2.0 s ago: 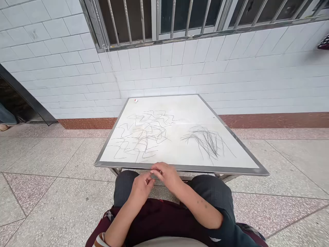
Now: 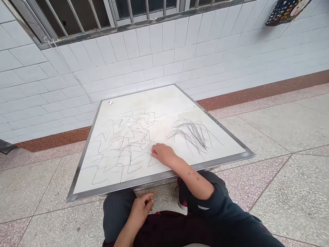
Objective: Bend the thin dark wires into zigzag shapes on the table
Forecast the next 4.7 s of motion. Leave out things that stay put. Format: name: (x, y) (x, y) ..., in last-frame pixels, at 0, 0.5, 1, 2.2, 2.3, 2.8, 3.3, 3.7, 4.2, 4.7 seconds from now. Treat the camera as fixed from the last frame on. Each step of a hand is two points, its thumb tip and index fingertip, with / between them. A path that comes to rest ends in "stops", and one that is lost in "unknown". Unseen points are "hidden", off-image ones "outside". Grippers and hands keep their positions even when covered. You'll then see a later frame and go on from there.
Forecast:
thin dark wire: (151, 158) (151, 154) (150, 148) hidden hidden hidden hidden hidden hidden hidden
left hand: (154, 200)/(156, 194) (159, 204)/(162, 197) (150, 195)/(155, 187) (143, 188)/(145, 171) (142, 189)/(142, 171) (141, 189)/(141, 172) (138, 187)/(137, 170) (138, 188)/(137, 171) stops
right hand: (153, 153)/(153, 154) (151, 150)/(152, 151) (154, 151)/(153, 152) (150, 185)/(148, 187) (149, 186)/(147, 187) (146, 186)/(144, 188) stops

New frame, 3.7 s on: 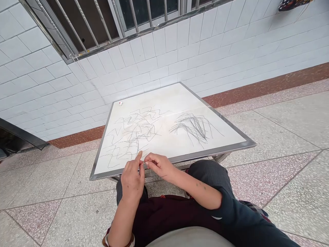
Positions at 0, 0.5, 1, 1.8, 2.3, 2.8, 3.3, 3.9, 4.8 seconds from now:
right hand: (147, 163)/(145, 165) (147, 163)/(146, 165) (148, 164)/(146, 167) (147, 167)/(146, 168) (150, 166)/(149, 168) (158, 153)/(155, 157) (150, 163)/(147, 162) (151, 168)/(147, 169) (148, 163)/(148, 163)

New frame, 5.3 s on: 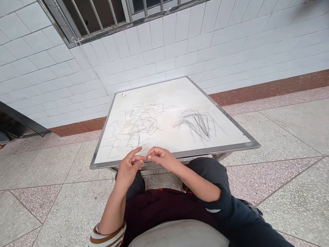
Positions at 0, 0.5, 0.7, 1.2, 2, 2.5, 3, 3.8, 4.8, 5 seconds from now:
thin dark wire: (145, 158) (147, 159) (145, 160) (137, 166) (139, 158) (140, 156) (141, 157) (144, 152) (142, 156) (143, 155)
left hand: (144, 159)/(141, 148) (145, 161)/(145, 149) (145, 160)/(144, 149) (142, 159)/(140, 148) (133, 158)/(130, 149) (132, 157)/(131, 149) (135, 157)/(134, 151) (136, 159)/(135, 152) (134, 159)/(132, 152) (134, 159)/(132, 153)
right hand: (148, 158)/(148, 158) (149, 159)/(148, 160) (150, 158)/(148, 159) (149, 160)/(144, 158) (149, 162)/(146, 158) (150, 158)/(146, 155) (148, 159)/(147, 154) (152, 153)/(151, 150) (150, 157)/(148, 152) (150, 157)/(148, 151)

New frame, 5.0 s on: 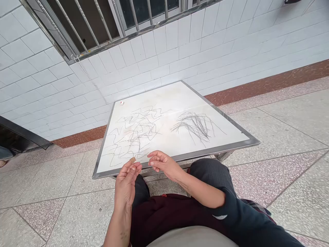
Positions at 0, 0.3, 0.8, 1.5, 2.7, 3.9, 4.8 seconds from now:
thin dark wire: (144, 161) (146, 162) (148, 162) (150, 163) (153, 165) stops
left hand: (135, 166)/(133, 160) (139, 166)/(139, 161) (144, 168)/(142, 163) (148, 168)/(148, 163) (154, 172)/(150, 164) (155, 172)/(151, 165) (157, 175)/(153, 165)
right hand: (151, 163)/(149, 157) (152, 163)/(150, 156) (152, 162)/(151, 155) (151, 163)/(151, 156) (161, 149)/(152, 154) (153, 158)/(150, 156) (156, 158)/(150, 159)

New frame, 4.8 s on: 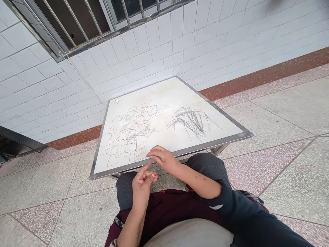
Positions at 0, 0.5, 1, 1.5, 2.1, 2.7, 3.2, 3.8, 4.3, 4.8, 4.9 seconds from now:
thin dark wire: (151, 165) (151, 165) (152, 166) (152, 172) (152, 173) (151, 174) (150, 172) (147, 170) (148, 168) stops
left hand: (154, 173)/(150, 163) (155, 174)/(152, 164) (156, 175)/(154, 165) (159, 175)/(160, 174) (157, 175)/(160, 175) (156, 175)/(159, 174) (156, 174)/(157, 169) (148, 171)/(141, 161) (151, 170)/(145, 162) stops
right hand: (152, 156)/(147, 157) (153, 156)/(147, 159) (154, 158)/(144, 161) (146, 164)/(142, 164) (146, 163)/(146, 163) (145, 166)/(145, 158) (148, 160)/(146, 154) (147, 170)/(145, 171) (149, 169)/(147, 171) (150, 168)/(151, 171) (151, 166)/(152, 169)

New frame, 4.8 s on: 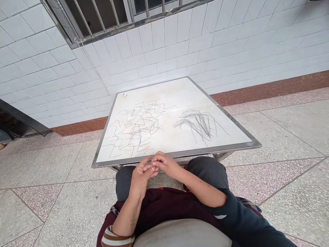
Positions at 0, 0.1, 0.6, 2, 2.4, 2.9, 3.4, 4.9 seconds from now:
thin dark wire: (152, 163) (152, 161) (152, 158) (150, 156) (151, 156) (151, 156) (151, 155) (150, 165)
left hand: (155, 166)/(150, 157) (154, 165)/(151, 157) (148, 163)/(148, 160) (143, 162)/(143, 154) (144, 163)/(142, 153) (146, 164)/(138, 151) (148, 163)/(138, 150) (151, 165)/(147, 153)
right hand: (153, 163)/(153, 166) (154, 162)/(154, 165) (153, 162)/(155, 164) (154, 159)/(155, 158) (155, 157)/(154, 156) (155, 157)/(156, 156) (156, 155)/(157, 155) (153, 167)/(151, 149)

